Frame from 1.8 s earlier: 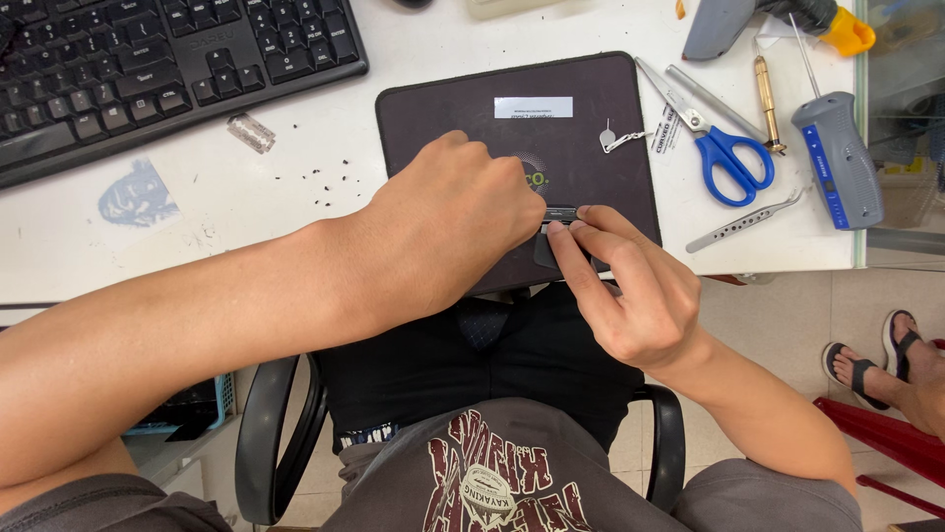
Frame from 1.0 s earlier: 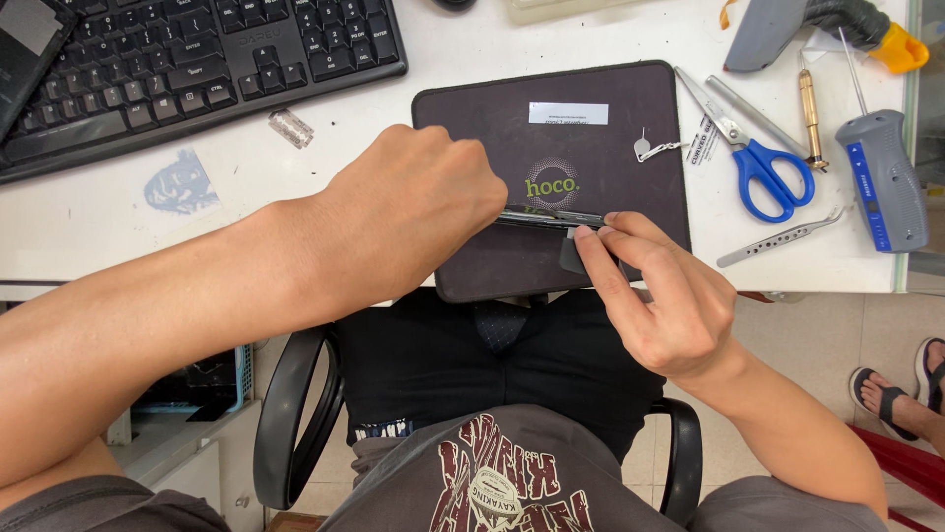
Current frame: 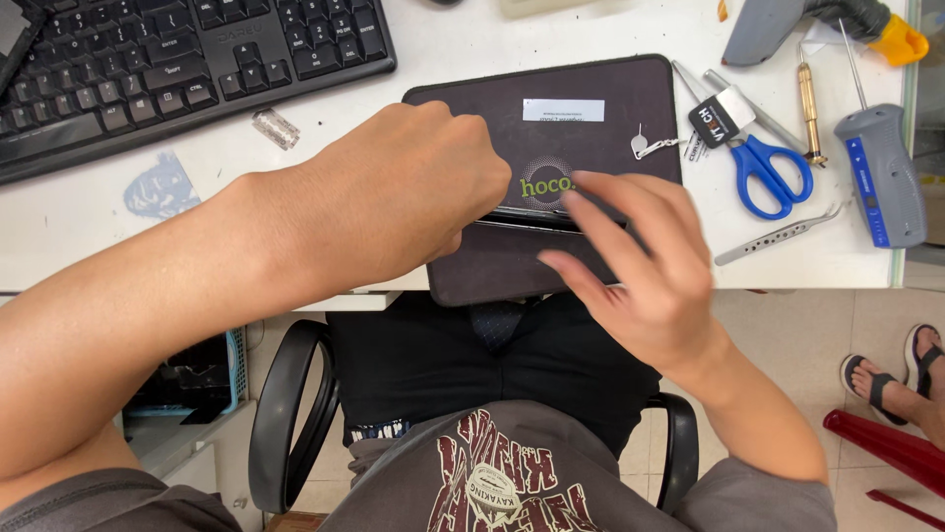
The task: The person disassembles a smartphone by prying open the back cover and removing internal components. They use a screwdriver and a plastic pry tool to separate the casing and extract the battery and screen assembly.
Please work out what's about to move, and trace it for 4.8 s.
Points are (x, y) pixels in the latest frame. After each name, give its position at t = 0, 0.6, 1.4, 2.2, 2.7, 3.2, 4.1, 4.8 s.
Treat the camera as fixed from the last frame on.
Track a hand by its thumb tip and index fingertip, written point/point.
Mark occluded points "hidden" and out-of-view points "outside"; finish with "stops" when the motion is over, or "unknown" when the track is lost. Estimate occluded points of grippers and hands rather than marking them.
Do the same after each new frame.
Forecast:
black smartphone without back cover: (520, 217) (507, 209) (552, 252) (503, 334) (482, 350) (483, 397) (493, 439) (506, 456)
left hand: (441, 221)/(440, 214) (443, 219)/(437, 214) (414, 209)/(422, 203) (475, 322)/(461, 291) (482, 338)/(461, 314) (490, 380)/(479, 361) (502, 443)/(482, 416) (514, 472)/(497, 436)
right hand: (548, 254)/(571, 204) (513, 224)/(510, 208) (569, 258)/(566, 238) (549, 356)/(547, 324) (536, 379)/(531, 350) (513, 394)/(503, 352) (530, 435)/(510, 407) (541, 480)/(538, 464)

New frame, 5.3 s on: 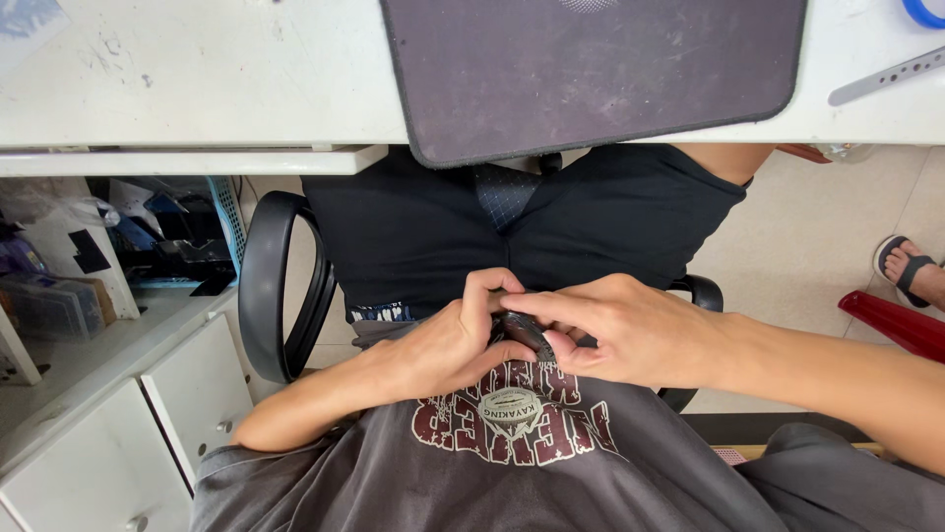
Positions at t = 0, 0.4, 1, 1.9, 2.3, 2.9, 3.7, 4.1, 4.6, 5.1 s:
black smartphone without back cover: (523, 338) (527, 343) (516, 351) (498, 338) (495, 335) (494, 333) (503, 354) (520, 329) (558, 188) (587, 138)
left hand: (528, 354)/(512, 290) (539, 365)/(536, 299) (536, 388)/(551, 327) (494, 334)/(471, 275) (493, 339)/(473, 277) (495, 341)/(477, 276) (484, 351)/(477, 300) (467, 354)/(454, 358) (474, 246)/(473, 234) (499, 194)/(490, 185)
right hand: (558, 354)/(508, 312) (558, 355)/(552, 341) (582, 371)/(567, 375) (551, 380)/(514, 354) (535, 376)/(529, 368) (528, 366)/(544, 367) (528, 387)/(506, 329) (575, 399)/(568, 343) (602, 250)/(614, 203) (622, 190)/(626, 142)

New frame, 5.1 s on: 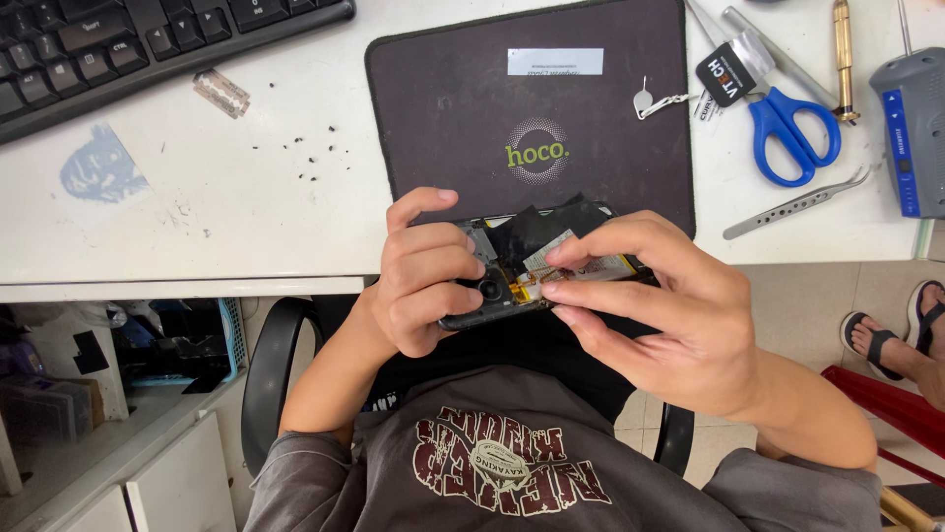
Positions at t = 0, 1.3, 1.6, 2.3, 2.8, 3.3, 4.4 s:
black smartphone without back cover: (534, 269) (523, 247) (515, 246) (518, 244) (516, 245) (517, 240) (524, 206)
left hand: (474, 304)/(467, 297) (480, 280)/(449, 280) (473, 277)/(437, 274) (474, 272)/(435, 271) (479, 265)/(442, 243) (476, 274)/(452, 233) (486, 216)/(450, 189)
right hand: (560, 309)/(554, 284) (567, 280)/(575, 253) (568, 275)/(578, 243) (571, 275)/(584, 236) (571, 283)/(586, 250) (577, 263)/(588, 240) (588, 215)/(600, 169)

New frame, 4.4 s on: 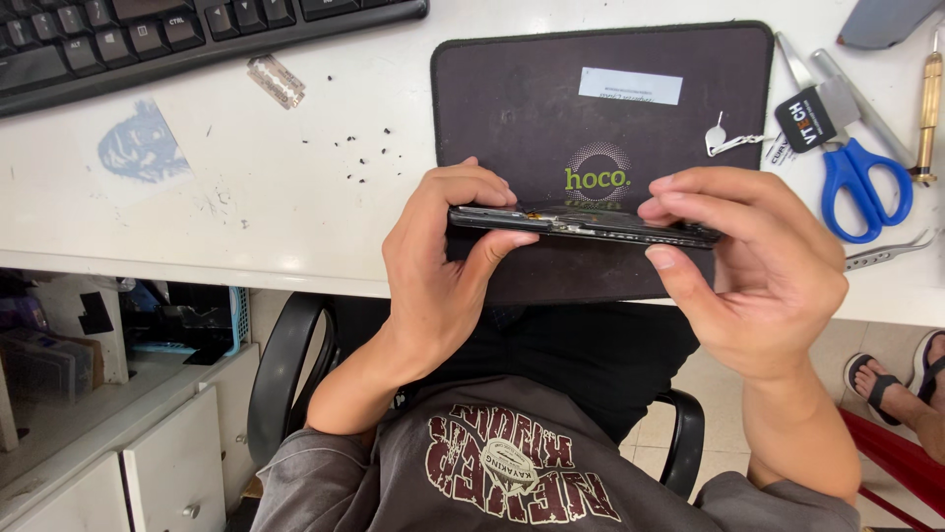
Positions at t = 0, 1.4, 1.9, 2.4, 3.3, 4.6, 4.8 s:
black smartphone without back cover: (580, 225) (622, 272) (646, 280) (647, 192) (620, 204) (601, 215) (592, 213)
left hand: (534, 229)/(501, 196) (593, 297)/(591, 240) (621, 300)/(628, 233) (637, 188)/(526, 45) (659, 247)/(560, 89) (621, 230)/(722, 182) (615, 231)/(719, 190)
right hand: (650, 244)/(673, 196) (662, 291)/(656, 257) (649, 298)/(661, 230) (719, 185)/(714, 110) (733, 185)/(699, 120) (754, 251)/(746, 214) (746, 271)/(721, 239)

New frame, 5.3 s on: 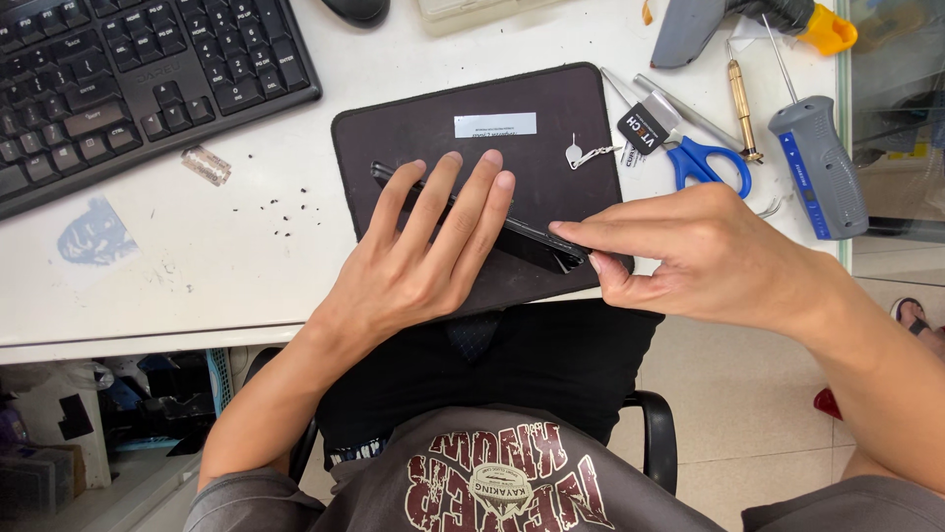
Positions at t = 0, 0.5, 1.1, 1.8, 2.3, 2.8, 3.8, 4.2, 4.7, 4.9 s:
black smartphone without back cover: (478, 219) (480, 218) (486, 217) (499, 215) (499, 209) (503, 220) (505, 218) (517, 248) (478, 207) (481, 206)
left hand: (471, 219)/(500, 172) (469, 220)/(518, 184) (495, 234)/(520, 206) (483, 239)/(507, 239) (493, 265)/(512, 247) (502, 263)/(545, 237) (496, 256)/(537, 235) (488, 264)/(505, 195) (496, 292)/(473, 129) (498, 281)/(474, 131)
right hand: (599, 261)/(560, 231) (591, 261)/(546, 230) (558, 256)/(554, 251) (546, 249)/(556, 238) (540, 237)/(492, 205) (518, 221)/(501, 195) (527, 223)/(504, 194) (556, 206)/(502, 160) (518, 308)/(478, 175) (486, 260)/(466, 184)

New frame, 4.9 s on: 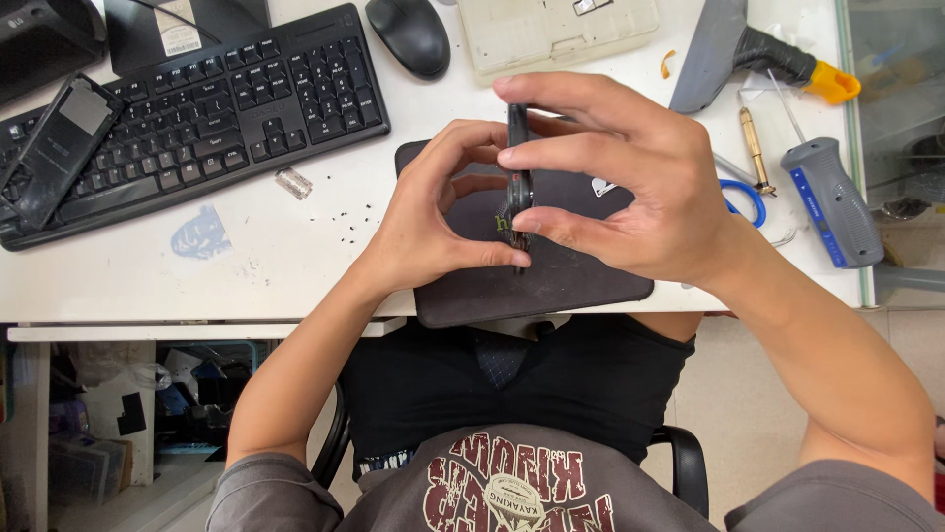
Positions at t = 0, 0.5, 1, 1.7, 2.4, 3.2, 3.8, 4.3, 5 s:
black smartphone without back cover: (518, 189) (519, 194) (524, 195) (508, 181) (525, 193) (532, 208) (518, 192) (524, 182) (552, 154)
left hand: (526, 265)/(517, 135) (505, 216)/(500, 138) (502, 212)/(500, 141) (486, 180)/(487, 128) (554, 301)/(563, 262) (550, 255)/(512, 153) (540, 244)/(495, 131) (544, 233)/(502, 124) (570, 197)/(533, 101)
right hand: (519, 227)/(510, 155) (515, 251)/(514, 189) (518, 254)/(521, 189) (531, 273)/(524, 153) (560, 264)/(545, 268) (538, 136)/(569, 238) (548, 246)/(530, 175) (553, 232)/(537, 165) (543, 211)/(576, 180)

